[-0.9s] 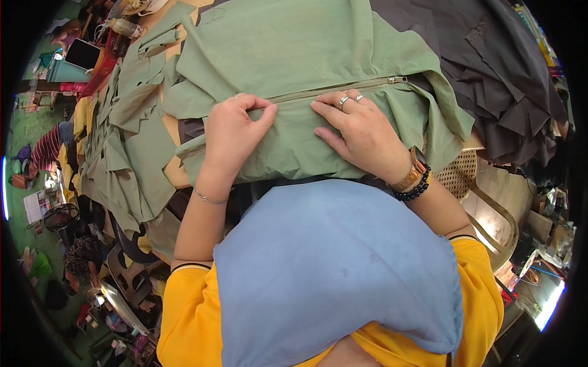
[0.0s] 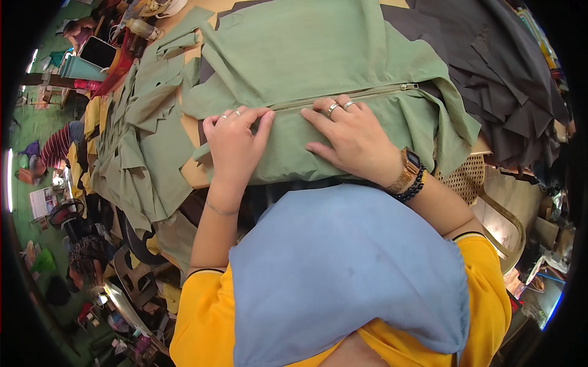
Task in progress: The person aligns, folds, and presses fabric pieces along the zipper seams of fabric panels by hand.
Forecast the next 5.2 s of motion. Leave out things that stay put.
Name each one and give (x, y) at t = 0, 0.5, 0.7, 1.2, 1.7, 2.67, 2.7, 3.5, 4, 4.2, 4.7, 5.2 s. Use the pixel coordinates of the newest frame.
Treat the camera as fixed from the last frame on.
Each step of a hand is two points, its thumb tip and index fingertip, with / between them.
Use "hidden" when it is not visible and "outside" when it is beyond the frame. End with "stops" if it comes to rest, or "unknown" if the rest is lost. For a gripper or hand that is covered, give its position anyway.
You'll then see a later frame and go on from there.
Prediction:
left hand: (270, 115)/(264, 114) (277, 115)/(276, 110) (274, 115)/(269, 117) (275, 114)/(266, 119) (275, 114)/(266, 119) (258, 118)/(249, 119) (259, 119)/(250, 120) (231, 127)/(228, 125) (232, 122)/(227, 123) (234, 124)/(228, 125) (230, 131)/(226, 130) (229, 130)/(224, 132)

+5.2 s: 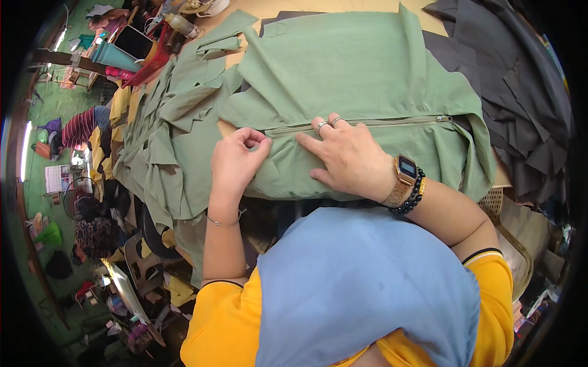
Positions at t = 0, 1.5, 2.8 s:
green fabric panel with zipper: (351, 106) (361, 106) (274, 140)
left hand: (267, 141)/(261, 141) (259, 136)/(257, 129) (160, 151)/(162, 146)
right hand: (317, 170)/(304, 134) (319, 178)/(322, 123) (464, 182)/(453, 125)

